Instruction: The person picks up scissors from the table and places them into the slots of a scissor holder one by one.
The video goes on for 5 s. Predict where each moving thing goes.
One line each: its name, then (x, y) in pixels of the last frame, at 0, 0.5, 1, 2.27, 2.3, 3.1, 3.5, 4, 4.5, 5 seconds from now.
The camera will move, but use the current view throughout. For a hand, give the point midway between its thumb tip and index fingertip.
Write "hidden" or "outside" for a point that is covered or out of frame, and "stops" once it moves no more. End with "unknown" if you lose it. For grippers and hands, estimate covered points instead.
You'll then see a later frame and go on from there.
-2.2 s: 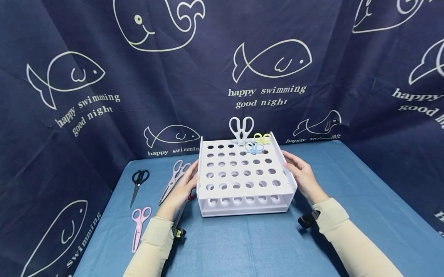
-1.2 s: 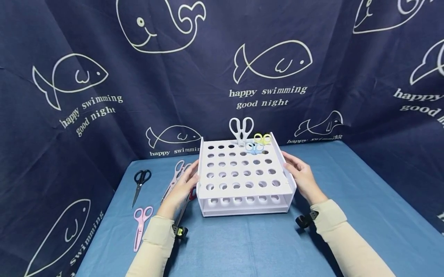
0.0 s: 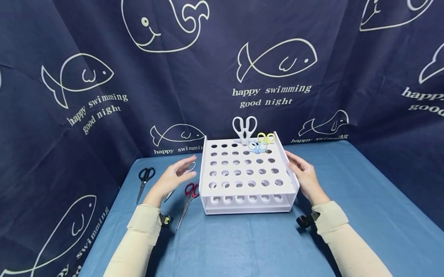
left hand: (200, 165) (190, 165) (182, 169) (150, 191) (150, 192) (150, 206) (150, 209) (150, 213) stops

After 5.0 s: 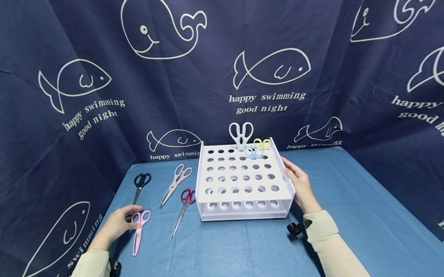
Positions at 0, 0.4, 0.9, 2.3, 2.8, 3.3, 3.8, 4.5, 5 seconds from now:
small pink scissors: (139, 229) (139, 229) (140, 231) (139, 234) (140, 220) (146, 191) (153, 164) (173, 138) (184, 131)
left hand: (144, 220) (144, 220) (141, 223) (134, 223) (131, 209) (130, 182) (135, 156) (157, 127) (169, 119)

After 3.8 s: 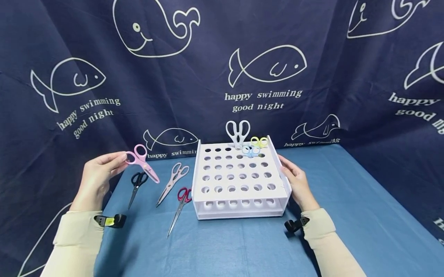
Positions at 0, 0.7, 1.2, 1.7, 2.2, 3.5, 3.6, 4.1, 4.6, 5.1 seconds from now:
small pink scissors: (144, 164) (164, 138) (175, 131) (186, 125) (193, 127) (202, 136) (203, 137) (203, 142) stops
left hand: (129, 156) (150, 126) (163, 118) (175, 112) (184, 114) (196, 125) (196, 126) (196, 130) (198, 130) (199, 136)

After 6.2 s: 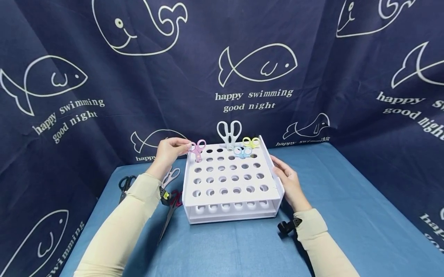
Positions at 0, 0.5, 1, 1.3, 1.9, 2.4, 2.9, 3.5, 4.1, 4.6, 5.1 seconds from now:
left hand: (194, 144) (195, 147) (198, 150) (198, 151) (197, 151) (196, 151) (195, 151) stops

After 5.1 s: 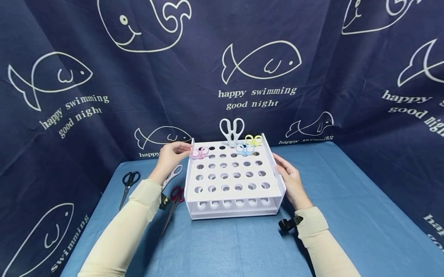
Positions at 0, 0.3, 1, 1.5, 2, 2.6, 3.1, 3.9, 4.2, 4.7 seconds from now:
left hand: (195, 149) (188, 151) (178, 161) (178, 170) (179, 179) (183, 184) (184, 189) (185, 195) (185, 195) (182, 192)

